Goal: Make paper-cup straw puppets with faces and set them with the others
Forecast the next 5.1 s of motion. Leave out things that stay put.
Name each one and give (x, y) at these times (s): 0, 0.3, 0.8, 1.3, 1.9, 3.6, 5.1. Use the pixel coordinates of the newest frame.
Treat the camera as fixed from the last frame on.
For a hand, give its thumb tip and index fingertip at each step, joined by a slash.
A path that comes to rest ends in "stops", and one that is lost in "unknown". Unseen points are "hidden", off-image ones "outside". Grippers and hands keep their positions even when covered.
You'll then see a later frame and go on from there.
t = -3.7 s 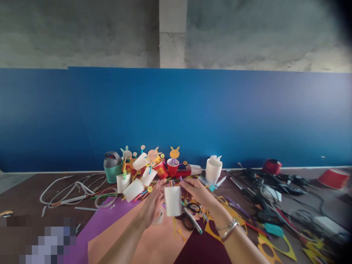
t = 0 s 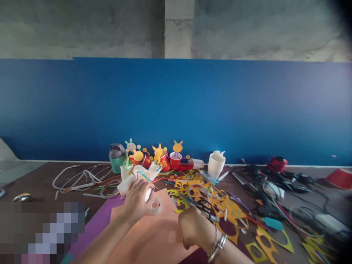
clear tape roll: (155, 206) (163, 214) (176, 227) (183, 239) (185, 238) (182, 243) (177, 228)
white marker with pink end: hidden hidden hidden hidden hidden (187, 167) (194, 203)
black-handled scissors: (203, 210) (203, 210) (203, 210) (203, 209) hidden hidden (204, 188)
left hand: (151, 192)/(154, 192) (157, 216)/(164, 199) (176, 239)/(183, 213) (180, 258)/(189, 225) (185, 239)/(193, 223) outside/(192, 227) (179, 247)/(182, 214)
right hand: (187, 247)/(182, 233) (192, 216)/(190, 216) (195, 184)/(192, 184) (194, 201)/(197, 198) (200, 183)/(196, 181) (183, 163)/(181, 167) (190, 193)/(183, 191)

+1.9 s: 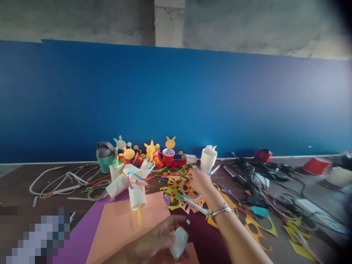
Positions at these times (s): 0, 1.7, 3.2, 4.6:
clear tape roll: (179, 242) (179, 245) (173, 235) (173, 233)
white marker with pink end: hidden (180, 163) (187, 200) (189, 206)
left hand: (178, 239)/(186, 220) outside/(186, 224) (173, 245)/(176, 212) (171, 238)/(176, 226)
right hand: (193, 178)/(189, 176) (176, 160)/(174, 164) (183, 190)/(177, 188) (178, 204)/(180, 208)

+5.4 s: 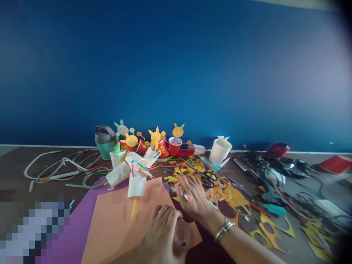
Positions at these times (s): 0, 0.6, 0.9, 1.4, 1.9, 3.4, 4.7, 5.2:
clear tape roll: (181, 234) (180, 235) (180, 235) (180, 234) (176, 216) (177, 217) hidden hidden
white marker with green end: (196, 194) (196, 194) (196, 194) (196, 194) (196, 194) (193, 178) (195, 196) (194, 198)
white marker with pink end: (185, 194) (186, 173) (181, 162) (180, 163) (174, 162) (176, 165) stops
left hand: (176, 244)/(183, 225) (174, 246)/(183, 227) (177, 244)/(182, 225) (173, 246)/(182, 224) (173, 226)/(179, 211) (179, 228)/(179, 207) unknown
right hand: (178, 187)/(175, 178) (182, 171)/(182, 178) (177, 162)/(178, 169) (174, 164)/(176, 168) (181, 170)/(181, 171) (194, 190)/(189, 183) (185, 192)/(185, 191) (184, 193)/(184, 193)

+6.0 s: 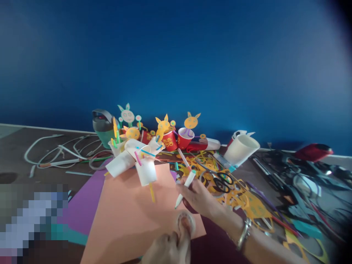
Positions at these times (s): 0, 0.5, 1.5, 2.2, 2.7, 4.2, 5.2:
clear tape roll: (186, 224) (185, 225) (184, 224) (185, 224) (184, 224) (186, 227) (187, 238)
white marker with green end: (185, 188) (166, 198) (178, 191) (201, 201) (215, 221) (201, 235) outside
left hand: (180, 241)/(186, 225) (186, 247)/(186, 231) (183, 245)/(188, 226) (179, 243)/(189, 225) (178, 242)/(185, 231) (183, 239)/(190, 234) (185, 237)/(187, 238)
right hand: (176, 186)/(183, 197) (165, 204)/(176, 205) (176, 194)/(183, 201) (192, 196)/(196, 207) (203, 212)/(205, 223) (200, 242)/(191, 222) outside

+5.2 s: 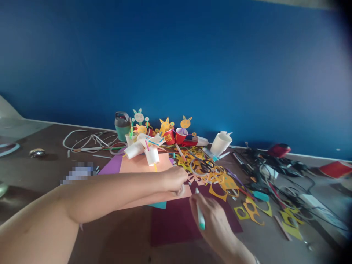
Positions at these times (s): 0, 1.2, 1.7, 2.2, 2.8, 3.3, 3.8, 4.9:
white marker with green end: (200, 210) (156, 204) (156, 203) (158, 205) (164, 210) (177, 215) (194, 209) (204, 184)
left hand: (178, 190)/(179, 189) (186, 194)/(187, 188) (182, 186)/(186, 187) (179, 190)/(185, 189) (178, 188)/(185, 189) (179, 189)/(189, 187) unknown
right hand: (194, 203)/(191, 202) (163, 199)/(162, 198) (162, 199)/(162, 196) (164, 201)/(162, 200) (170, 210)/(165, 208) (177, 212)/(174, 216) (185, 206)/(187, 214) (196, 188)/(195, 180)

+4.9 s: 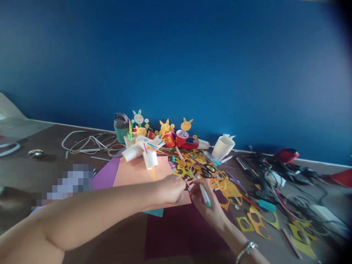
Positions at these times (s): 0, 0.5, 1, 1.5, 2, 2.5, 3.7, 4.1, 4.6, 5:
clear tape roll: (179, 197) (178, 193) (169, 191) (161, 194) stops
white marker with green end: (203, 192) (187, 190) (179, 188) (186, 186) (187, 187) (186, 188) (185, 187) (185, 187) (188, 185) (186, 188)
left hand: (179, 194)/(181, 194) (168, 184)/(173, 179) (158, 178)/(164, 178) (163, 192)/(168, 179) (165, 199)/(170, 183) stops
right hand: (194, 196)/(194, 188) (183, 198)/(182, 182) (175, 199)/(174, 180) (176, 186)/(176, 180) (174, 183)/(180, 187) (175, 187)/(180, 190) (175, 186)/(179, 190) (174, 186)/(180, 190) (177, 181)/(182, 187) (174, 186)/(180, 189)

